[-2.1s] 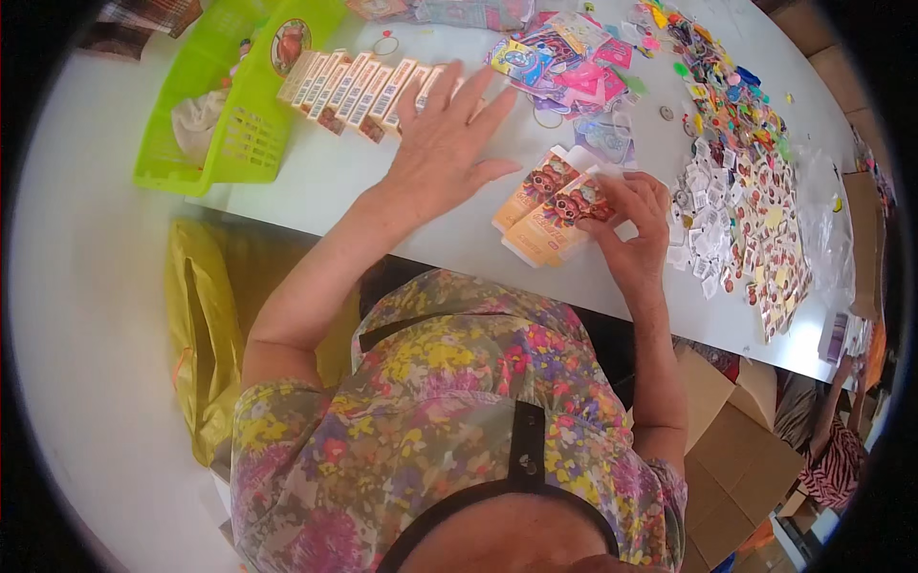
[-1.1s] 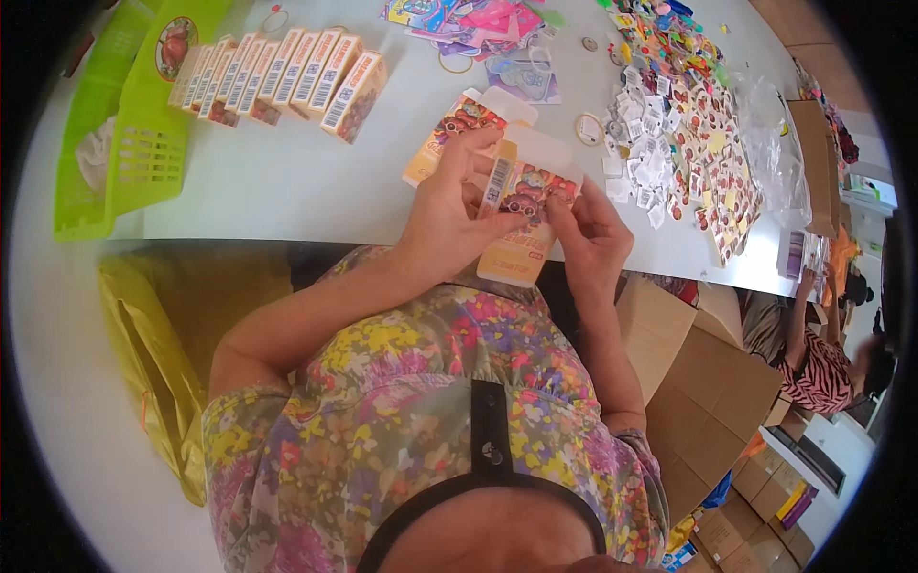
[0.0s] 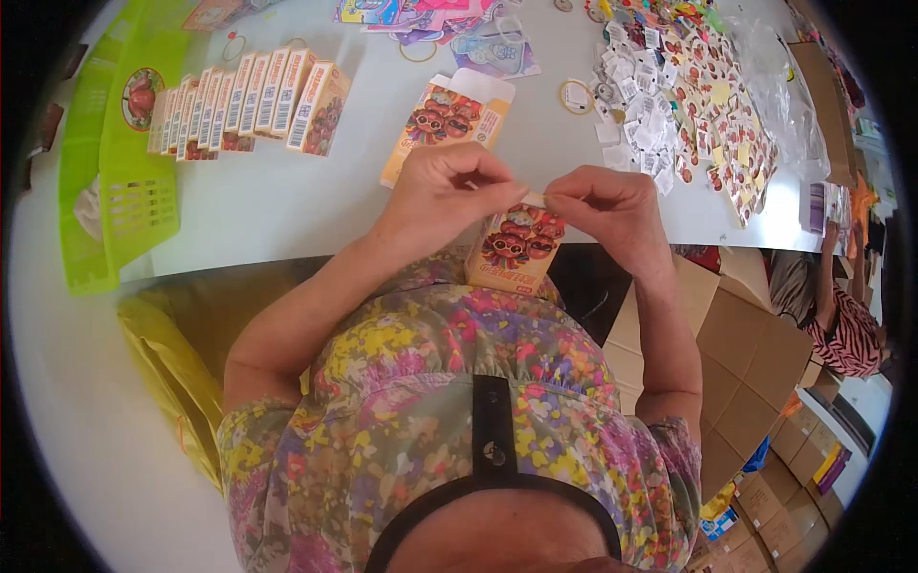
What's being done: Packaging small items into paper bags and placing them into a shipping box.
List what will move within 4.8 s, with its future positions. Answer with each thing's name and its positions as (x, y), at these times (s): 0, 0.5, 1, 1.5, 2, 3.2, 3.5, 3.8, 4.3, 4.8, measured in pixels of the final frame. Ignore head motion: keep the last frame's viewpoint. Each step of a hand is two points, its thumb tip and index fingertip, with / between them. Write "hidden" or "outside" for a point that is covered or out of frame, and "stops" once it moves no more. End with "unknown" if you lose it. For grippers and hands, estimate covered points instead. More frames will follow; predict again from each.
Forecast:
orange cartoon-printed paper box: (518, 244) (534, 185) (543, 194) (575, 146) (545, 156) (447, 77) (499, 126) (520, 148) (547, 161) (556, 135)
gray-backed picture card: (491, 52) (491, 52) (491, 52) (491, 52) (491, 52) outside (555, 100) (547, 124) (558, 150) (587, 116)
small white packet: hidden hidden (638, 84) (683, 89) hidden hidden hidden hidden hidden hidden
small cartoon sticker: hidden hidden hidden hidden hidden hidden hidden hidden (734, 157) (621, 113)
left hand: (510, 196)/(511, 186) (523, 222)/(521, 142) (546, 245)/(548, 140) (587, 191)/(576, 101) (546, 184)/(541, 105) (479, 115)/(423, 44) (502, 151)/(484, 77) (543, 177)/(516, 102) (561, 195)/(545, 118) (560, 165)/(549, 90)
right hand: (556, 207)/(551, 203) (583, 187)/(580, 174) (628, 86)/(640, 81) (682, 92)/(677, 92) (598, 146)/(579, 133) outside (571, 84)/(573, 57) (597, 130)/(604, 119) (731, 155)/(733, 162) (636, 128)/(638, 109)

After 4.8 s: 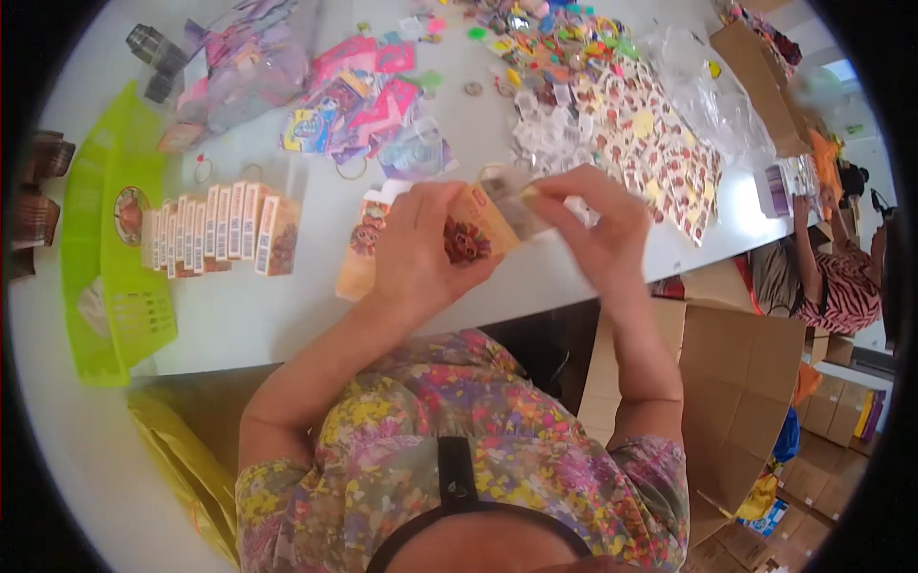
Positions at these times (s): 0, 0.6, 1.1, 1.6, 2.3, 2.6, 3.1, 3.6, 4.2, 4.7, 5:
orange cartoon-printed paper box: (476, 226) (407, 183) (390, 178) (380, 174) (386, 217) (379, 221) (382, 220) (407, 252) (423, 333) (433, 339) (424, 336)
gray-backed picture card: (508, 198) (448, 179) (434, 181) (425, 163) hidden hidden hidden hidden hidden hidden hidden
left hand: (488, 251)/(461, 187) (449, 213)/(394, 154) (432, 211)/(382, 149) (422, 205)/(367, 148) (419, 225)/(356, 181) (421, 228)/(350, 181) (434, 228)/(361, 175) (416, 247)/(360, 192) (414, 313)/(408, 284) (419, 297)/(415, 287) (426, 342)/(422, 326)
right hand: (547, 201)/(544, 183) (505, 64)/(503, 54) (487, 43)/(484, 33) (470, 45)/(474, 35) (410, 175)/(403, 159) (408, 187)/(379, 170) (426, 202)/(403, 184) (455, 217)/(468, 173) (452, 286)/(445, 273) (460, 295)/(456, 288) (462, 333)/(451, 313)

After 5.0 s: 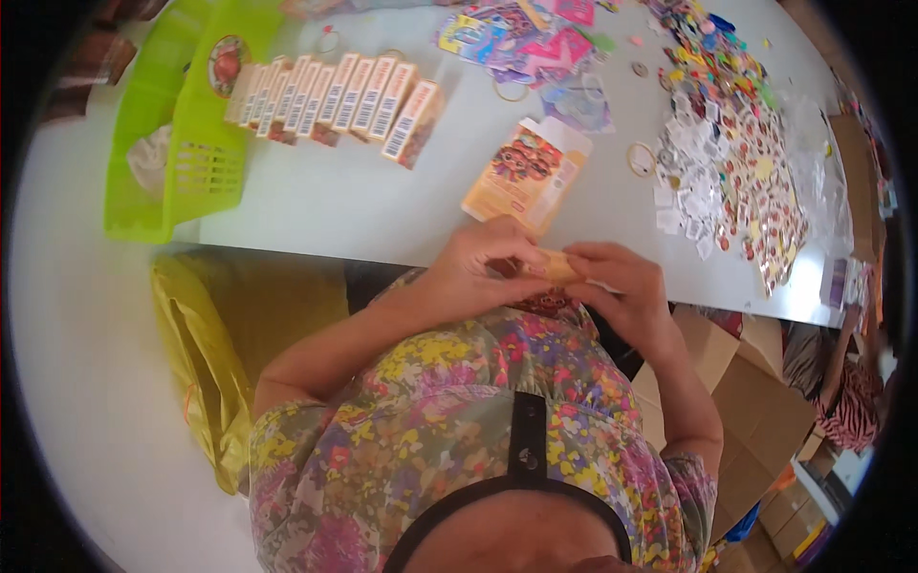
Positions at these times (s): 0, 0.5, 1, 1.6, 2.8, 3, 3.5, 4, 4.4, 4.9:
orange cartoon-printed paper box: (548, 276) (468, 115) (418, 115) (421, 139) stops
orange cartoon-printed paper box: (524, 175) (524, 175) (517, 178) (563, 255) (551, 269) (552, 269) (564, 265) (604, 230) (565, 191) (540, 167)
purple picture card: (577, 103) (577, 103) (577, 103) (577, 103) (577, 103) (577, 103) (577, 103) (577, 103) (576, 103) (605, 105)
left hand: (536, 284)/(541, 266) (466, 133)/(474, 94) (468, 167)/(480, 100) (567, 283)/(579, 222) (562, 246)/(568, 218) (561, 230)/(563, 217) (562, 220)/(561, 214) (552, 242)/(566, 186) (554, 248)/(528, 131) (542, 233)/(498, 110)
right hand: (575, 286)/(574, 263) (499, 113)/(487, 89) (558, 192)/(564, 138) (610, 213)/(615, 155) (601, 241)/(591, 228) (592, 237)/(587, 226) (591, 235)/(586, 226) (613, 227)/(611, 212) (594, 109)/(602, 92) (615, 127)/(624, 98)

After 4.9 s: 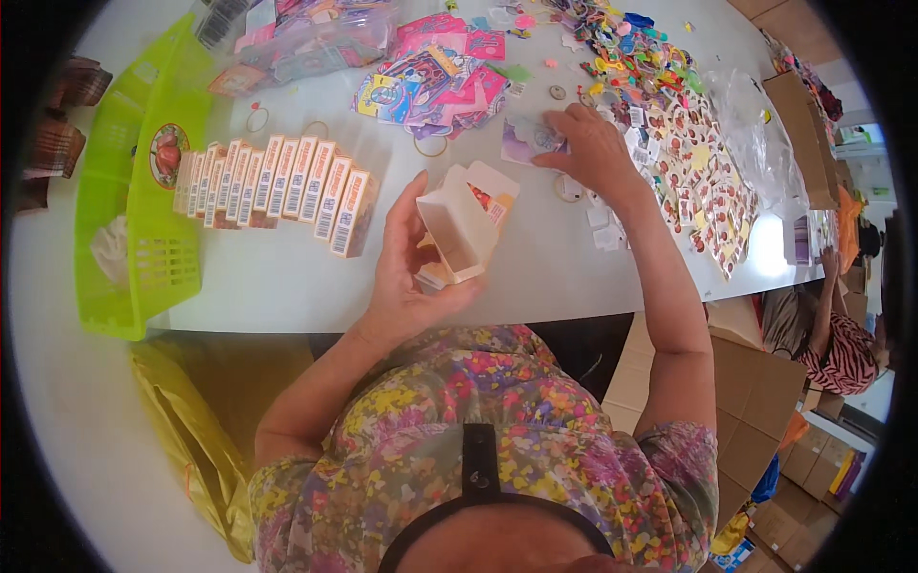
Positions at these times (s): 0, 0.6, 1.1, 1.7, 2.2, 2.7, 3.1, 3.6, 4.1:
orange cartoon-printed paper box: (450, 241) (477, 201) (487, 203) (457, 192) (442, 174) (435, 169) (466, 185) (465, 189) (496, 195)
purple picture card: (529, 139) (594, 92) (579, 101) (478, 64) (499, 125) (458, 140) (492, 164) (492, 171) (532, 182)
small blue picture card: hidden (602, 88) (600, 69) (514, 60) (557, 126) (507, 113) (465, 105) stops
small white packet: hidden hidden hidden hidden hidden hidden hidden (600, 122) (657, 132)
left hand: (478, 286)/(419, 174) (501, 232)/(467, 150) (500, 233)/(479, 156) (482, 220)/(446, 153) (465, 205)/(426, 140) (486, 201)/(432, 132) (504, 218)/(459, 142) (502, 219)/(456, 141) (518, 228)/(486, 146)
right hand: (544, 157)/(550, 126) (598, 108)/(599, 94) (598, 97)/(595, 74) (524, 71)/(519, 43) (543, 132)/(533, 96) (576, 144)/(578, 111) (575, 191)/(575, 177) (603, 139)/(609, 127) (656, 125)/(651, 133)

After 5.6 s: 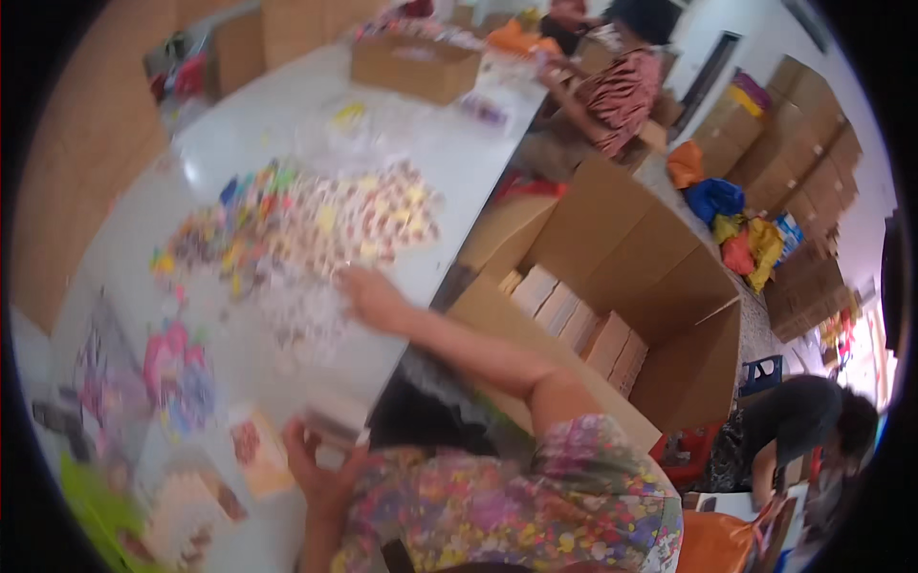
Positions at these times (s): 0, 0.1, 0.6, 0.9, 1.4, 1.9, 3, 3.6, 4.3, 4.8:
orange cartoon-printed paper box: (330, 435) (345, 425) (338, 420) (335, 415) (297, 426) (252, 444) (255, 444) (234, 413) (207, 476) (207, 480)
small cartoon sticker: hidden hidden (365, 228) (349, 239) (292, 256) hidden hidden hidden hidden hidden
small red trinket: hidden hidden hidden hidden hidden hidden (285, 215) (197, 284) hidden hidden
left hand: (361, 445)/(301, 412) (374, 442)/(311, 407) (365, 431)/(307, 396) (365, 427)/(307, 394) (329, 438)/(267, 408) (285, 453)/(226, 426) (289, 453)/(229, 427) (259, 408)/(217, 401) (230, 471)/(178, 474) (232, 467)/(182, 473)
right hand: (343, 312)/(339, 288) (356, 294)/(353, 282) (366, 234)/(364, 225) (354, 242)/(350, 235) (297, 262)/(292, 252) (288, 206)/(277, 203) (284, 219)/(286, 211) (195, 268)/(184, 267) (190, 467)/(168, 464) (219, 470)/(192, 442)

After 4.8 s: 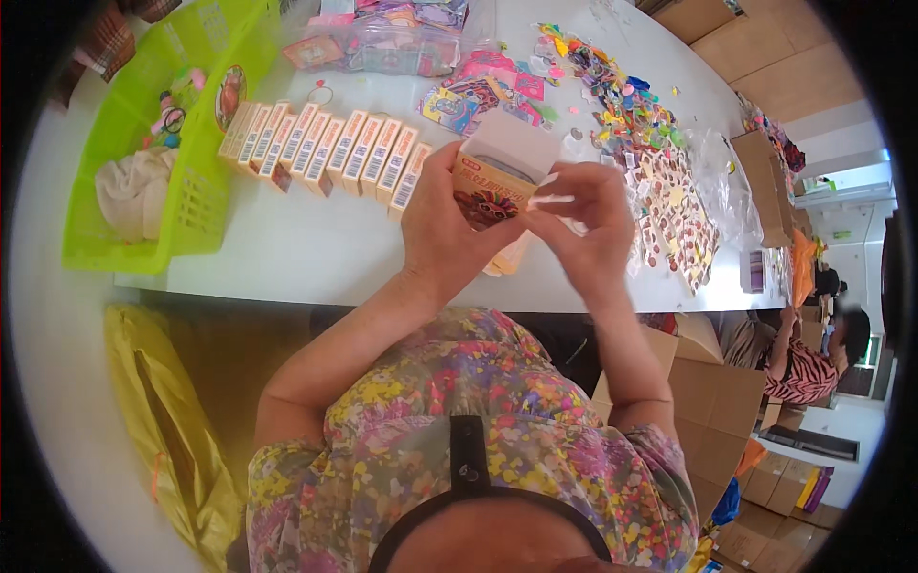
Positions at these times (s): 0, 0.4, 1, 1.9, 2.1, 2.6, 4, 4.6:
orange cartoon-printed paper box: (492, 189) (524, 254) (518, 297) (517, 294) (505, 236) (442, 191) (447, 195) (491, 224)
left hand: (525, 217)/(462, 148) (509, 259)/(493, 209) (509, 275)/(513, 258) (508, 306)/(515, 282) (493, 255)/(498, 228) (440, 213)/(448, 197) (453, 238)/(447, 174) (470, 247)/(484, 183)
right hand: (532, 207)/(564, 172) (548, 245)/(553, 220) (543, 285)/(540, 269) (537, 300)/(532, 280) (522, 242)/(517, 216) (519, 219)/(525, 179) (442, 216)/(446, 185) (520, 233)/(515, 213)

